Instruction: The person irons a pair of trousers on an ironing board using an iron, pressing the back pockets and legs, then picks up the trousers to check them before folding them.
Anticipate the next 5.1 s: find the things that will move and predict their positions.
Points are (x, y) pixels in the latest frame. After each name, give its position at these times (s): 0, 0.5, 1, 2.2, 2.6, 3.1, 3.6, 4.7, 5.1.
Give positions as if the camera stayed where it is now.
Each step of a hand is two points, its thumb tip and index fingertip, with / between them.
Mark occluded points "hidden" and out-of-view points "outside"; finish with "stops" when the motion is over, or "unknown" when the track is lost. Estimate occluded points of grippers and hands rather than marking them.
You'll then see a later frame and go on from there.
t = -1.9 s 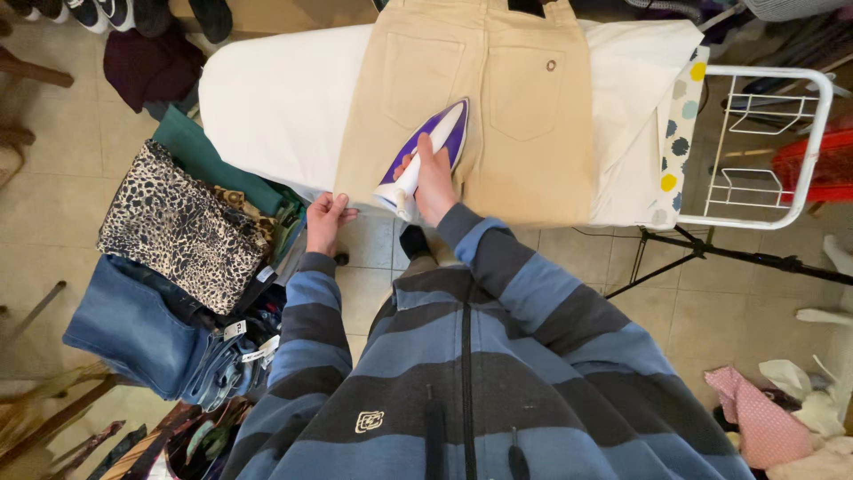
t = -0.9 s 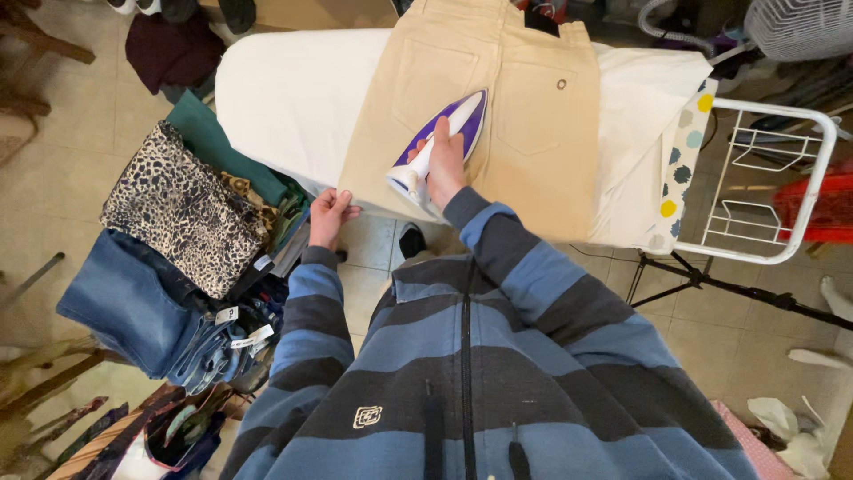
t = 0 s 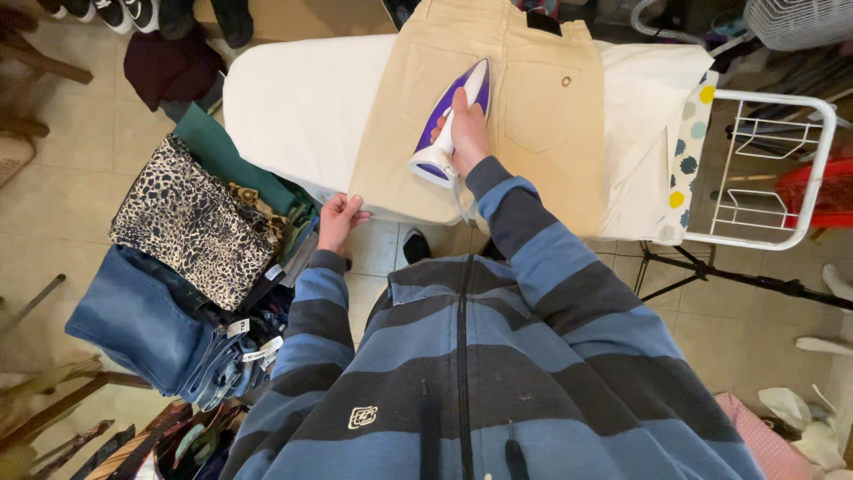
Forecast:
purple and white iron: (454, 123) (451, 124) (443, 157) (435, 166) (437, 170) (445, 155) (457, 124) (390, 156) (381, 198)
right hand: (460, 88)/(458, 105) (464, 93)/(458, 108) (445, 124)/(444, 139) (436, 140)/(435, 155) (440, 144)/(438, 159) (445, 126)/(445, 141) (462, 92)/(459, 108) (379, 133)/(384, 151) (363, 188)/(378, 200)

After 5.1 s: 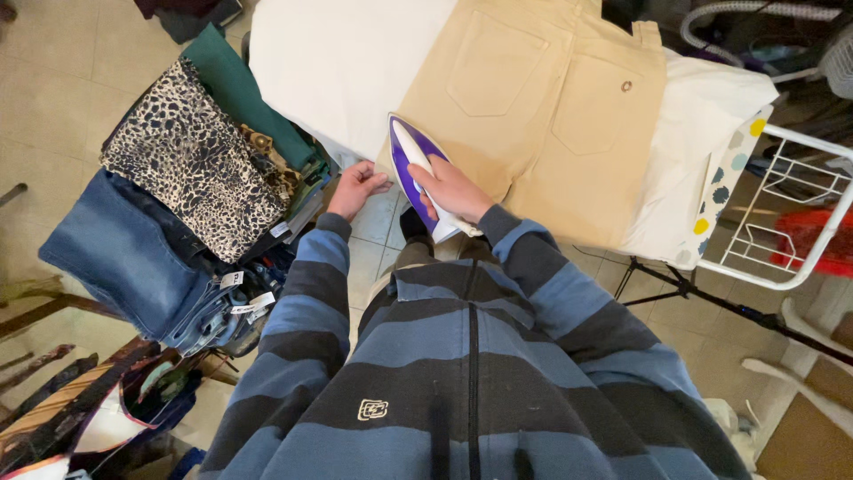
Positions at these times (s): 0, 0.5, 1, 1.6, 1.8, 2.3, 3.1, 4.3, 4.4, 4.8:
purple and white iron: (425, 179) (449, 175) (434, 196) (452, 170) (452, 180) (439, 187) (569, 196) (659, 274) (664, 274) (670, 268)
left hand: (388, 173)/(386, 172) (387, 173)/(384, 174) (384, 173)/(382, 174) (384, 174)/(381, 175) (384, 174)/(383, 175) (383, 174)/(380, 175) (439, 192)/(437, 190) (487, 203)/(493, 179) (496, 219)/(502, 207) (510, 212)/(515, 190)
right hand: (409, 166)/(420, 180) (452, 161)/(448, 175) (434, 181)/(429, 195) (467, 152)/(456, 165) (462, 160)/(452, 174) (445, 171)/(436, 183) (591, 214)/(571, 210) (687, 285)/(669, 282) (692, 283)/(674, 282) (697, 275)/(680, 275)

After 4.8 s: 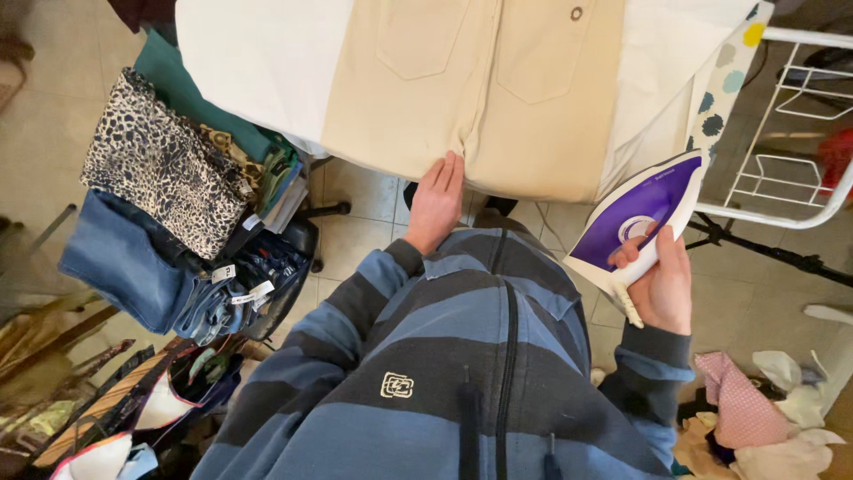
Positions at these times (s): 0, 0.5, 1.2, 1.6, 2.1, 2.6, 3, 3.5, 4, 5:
purple and white iron: (637, 224) (637, 214) (640, 221) (700, 227) (801, 319) (814, 363) (829, 380) (770, 264) (750, 260) (713, 257)
left hand: (464, 182)/(463, 158) (472, 189)/(468, 163) (349, 107)/(329, 104) (387, 158)/(389, 160) (394, 211)/(394, 218) (401, 212)/(400, 219) (403, 217)/(405, 222) (427, 171)/(418, 145) (428, 174)/(424, 151) (411, 172)/(409, 173)
right hand: (667, 229)/(649, 231) (667, 213)/(648, 218) (669, 220)/(654, 226) (735, 259)/(713, 275) outside/(791, 352) outside outside outside/(833, 318) outside/(793, 311) (776, 292)/(725, 303)

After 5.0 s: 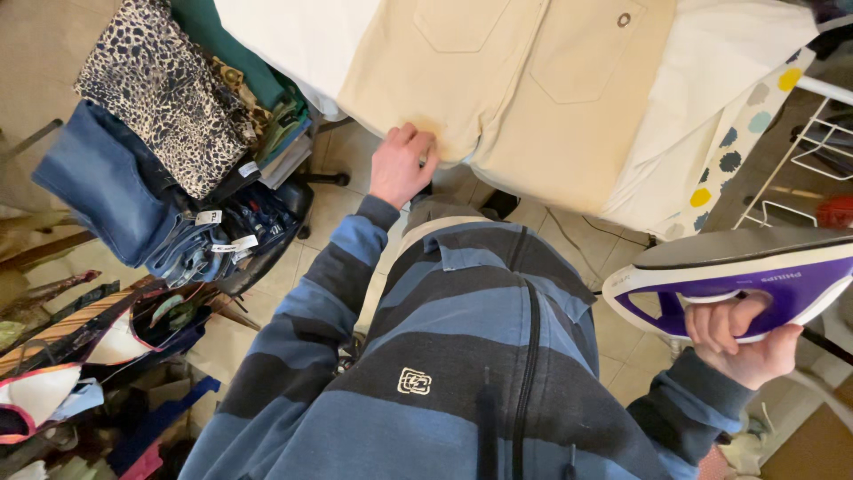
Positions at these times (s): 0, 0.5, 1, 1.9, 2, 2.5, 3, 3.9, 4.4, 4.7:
purple and white iron: (733, 287) (694, 293) (664, 297) (662, 296) (662, 296) (668, 296) (670, 300) (619, 241) (450, 136) (415, 129)
left hand: (433, 148)/(430, 149) (451, 183)/(461, 177) (441, 142)/(439, 117) (425, 139)/(441, 115) (437, 140)/(442, 124) (441, 126)/(451, 135) (448, 113)/(452, 99) (356, 95)/(345, 100) (357, 105)/(341, 106) (357, 112)/(346, 112)
right hand: (794, 330)/(734, 335) (747, 332)/(697, 341) (708, 334)/(666, 343) (703, 337)/(665, 344) (705, 334)/(665, 342) (711, 331)/(671, 343) (709, 336)/(676, 347) (657, 253)/(630, 276) (474, 116)/(454, 135) (417, 97)/(409, 118)

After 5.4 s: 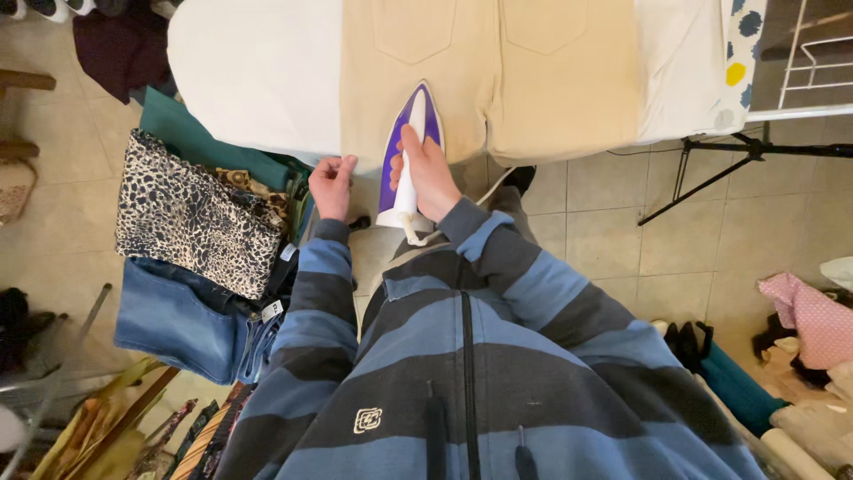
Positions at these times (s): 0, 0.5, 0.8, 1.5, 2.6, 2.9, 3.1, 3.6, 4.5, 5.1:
purple and white iron: (413, 157) (421, 146) (412, 165) (407, 169) (371, 162) (380, 148) (379, 179) (381, 161) (420, 164) (656, 165)
right hand: (402, 125)/(398, 146) (415, 107)/(410, 130) (392, 136)/(393, 157) (390, 136)/(390, 161) (360, 121)/(362, 148) (363, 113)/(366, 137) (355, 156)/(363, 177) (360, 137)/(367, 160) (436, 161)/(439, 184) (711, 167)/(686, 198)

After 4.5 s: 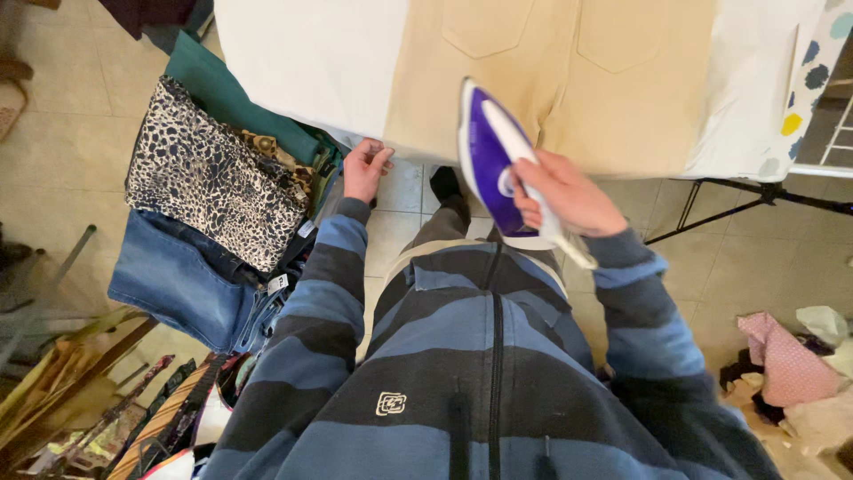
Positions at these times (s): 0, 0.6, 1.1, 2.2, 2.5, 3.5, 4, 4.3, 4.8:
purple and white iron: (507, 169) (766, 217) outside outside stops
beige trousers: (554, 77) (554, 77) (554, 77) (554, 77) (564, 33) (667, 86) (725, 207) (785, 249) (792, 288)
left hand: (390, 148)/(385, 153) (392, 140)/(388, 145) (391, 134)/(398, 139) (427, 160)/(436, 162) outside (685, 204)/(693, 182) (839, 132)/outside outside (808, 256)/outside
right hand: (515, 167)/(511, 190) (808, 223)/(767, 248) outside outside outside (720, 159)/(768, 118) outside/(848, 297) outside outside

